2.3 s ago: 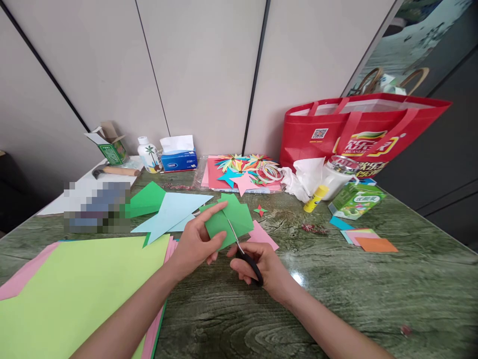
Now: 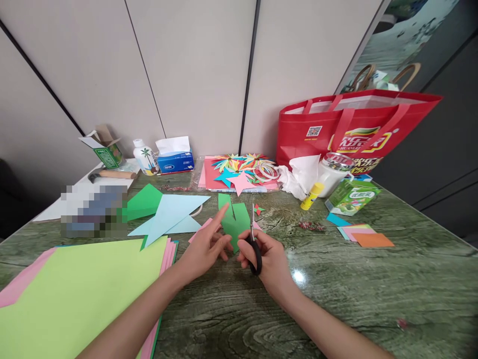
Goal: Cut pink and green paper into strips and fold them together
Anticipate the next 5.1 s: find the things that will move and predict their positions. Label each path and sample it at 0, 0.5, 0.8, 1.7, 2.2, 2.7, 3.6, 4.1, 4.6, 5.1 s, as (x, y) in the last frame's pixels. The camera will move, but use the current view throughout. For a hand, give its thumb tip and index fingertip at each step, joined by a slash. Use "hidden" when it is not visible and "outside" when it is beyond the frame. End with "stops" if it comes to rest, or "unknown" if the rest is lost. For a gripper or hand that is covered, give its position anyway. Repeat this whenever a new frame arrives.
black-handled scissors: (253, 244) (251, 244) (250, 243) (257, 248) (259, 246) (257, 241) (251, 244) (234, 265) stops
green paper piece: (240, 227) (255, 236) stops
pink paper piece: (202, 230) (212, 228) (210, 224) (235, 247) (237, 243) (235, 241) (221, 228) (200, 212) (212, 222) (212, 224)
left hand: (230, 237)/(229, 208) (214, 235)/(210, 210) (209, 228)/(208, 212) (228, 241)/(238, 250) (230, 239)/(239, 246) unknown
right hand: (239, 242)/(241, 243) (237, 243)/(239, 238) (238, 242)/(239, 238) (246, 232)/(236, 234) (248, 239)/(241, 233) (237, 248)/(248, 229) (234, 247)/(241, 232) (221, 291)/(218, 261) (223, 285)/(218, 262) (222, 284)/(217, 262)

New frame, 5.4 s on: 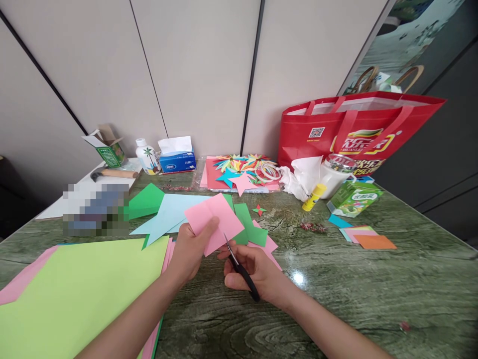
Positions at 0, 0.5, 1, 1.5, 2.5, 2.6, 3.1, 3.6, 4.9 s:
left hand: (221, 219)/(223, 223) (221, 220)/(223, 224) (222, 220)/(222, 226) (223, 220)/(223, 225) (223, 221)/(225, 224) (224, 220)/(224, 225) (209, 213)/(210, 215) (218, 217)/(215, 232) (216, 218)/(214, 233)
right hand: (226, 283)/(220, 262) (224, 282)/(223, 264) (224, 281)/(223, 266) (223, 277)/(224, 267) (224, 275)/(226, 271) (224, 275)/(226, 272) (222, 275)/(224, 272) (222, 285)/(229, 272) (222, 274)/(224, 270)

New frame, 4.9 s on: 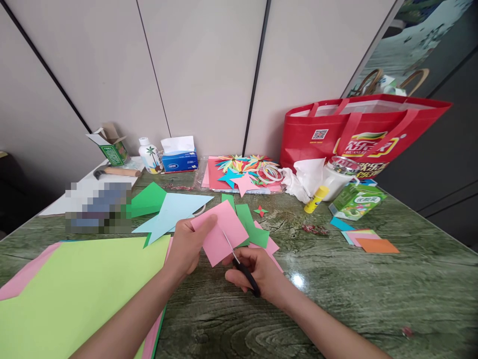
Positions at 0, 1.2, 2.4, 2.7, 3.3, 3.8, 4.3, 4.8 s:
black-handled scissors: (238, 261) (239, 263) (256, 244) (240, 258) stops
pink paper piece: (220, 231) (218, 225) (219, 214) (209, 208) (217, 213) (221, 216) stops
left hand: (218, 218)/(216, 232) (212, 213)/(212, 219) (223, 218)/(222, 210) (217, 215)/(219, 210) (223, 224)/(222, 233) (225, 226)/(224, 237) stops
right hand: (223, 274)/(225, 269) (225, 272)/(229, 264) (240, 245)/(242, 232) (228, 278)/(230, 262) (230, 272)/(230, 259) stops

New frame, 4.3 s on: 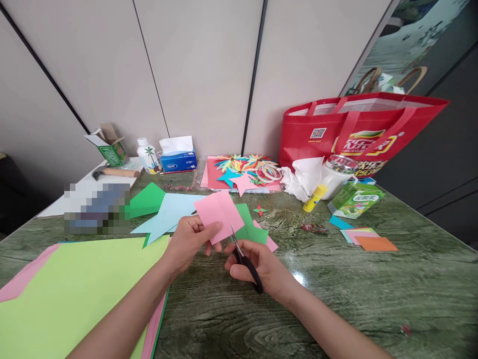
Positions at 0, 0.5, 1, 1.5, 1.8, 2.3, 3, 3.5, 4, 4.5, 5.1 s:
left hand: (224, 226)/(223, 238) (224, 226)/(223, 237) (224, 226)/(223, 238) (225, 226)/(223, 239) (225, 226)/(223, 239) (225, 227)/(223, 239) (224, 226)/(222, 237) (221, 219)/(219, 226) (220, 220)/(217, 231) stops
right hand: (230, 272)/(228, 256) (230, 273)/(228, 255) (231, 272)/(228, 255) (230, 273)/(228, 257) (230, 271)/(228, 257) (230, 271)/(230, 260) (229, 267)/(232, 262) (226, 269)/(230, 265) (227, 278)/(227, 262) (225, 277)/(228, 266) (225, 274)/(229, 267)

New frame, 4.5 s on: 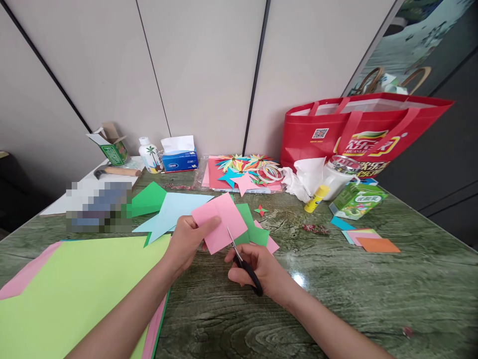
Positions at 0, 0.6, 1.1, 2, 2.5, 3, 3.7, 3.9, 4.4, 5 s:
pink paper piece: (220, 222) (220, 222) (220, 222) (222, 225) (225, 229) stops
left hand: (221, 220)/(217, 233) (222, 221)/(217, 232) (222, 221)/(216, 233) (224, 221)/(221, 236) (225, 222)/(224, 241) (226, 223)/(224, 240) (225, 222)/(223, 241) (226, 223)/(224, 241) stops

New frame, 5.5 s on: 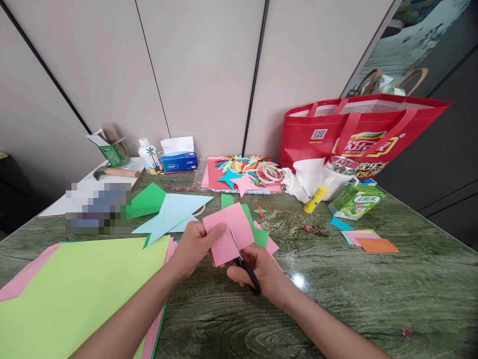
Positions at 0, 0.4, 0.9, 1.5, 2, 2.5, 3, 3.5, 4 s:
black-handled scissors: (241, 259) (242, 259) (252, 244) (267, 231) (269, 226) (276, 216) (279, 217) (288, 218) (288, 218)
pink paper piece: (228, 233) (228, 233) (215, 217) (234, 240) (224, 238) (211, 221) (216, 224) (218, 227) (220, 232)
pink paper strip: hidden hidden hidden hidden (249, 230) (236, 239) stops
left hand: (229, 228)/(225, 247) (228, 227)/(226, 243) (214, 213)/(216, 223) (233, 234)/(228, 249) (228, 230)/(224, 244) (215, 223)/(214, 228) (217, 228)/(214, 234) (214, 230)/(215, 223) (215, 232)/(216, 226)
right hand: (226, 273)/(230, 268) (227, 271)/(230, 268) (239, 248)/(241, 245) (248, 236)/(252, 228) (252, 231)/(258, 224) (266, 223)/(270, 211) (283, 227)/(284, 219) (269, 223)/(267, 221) (267, 227)/(261, 225)

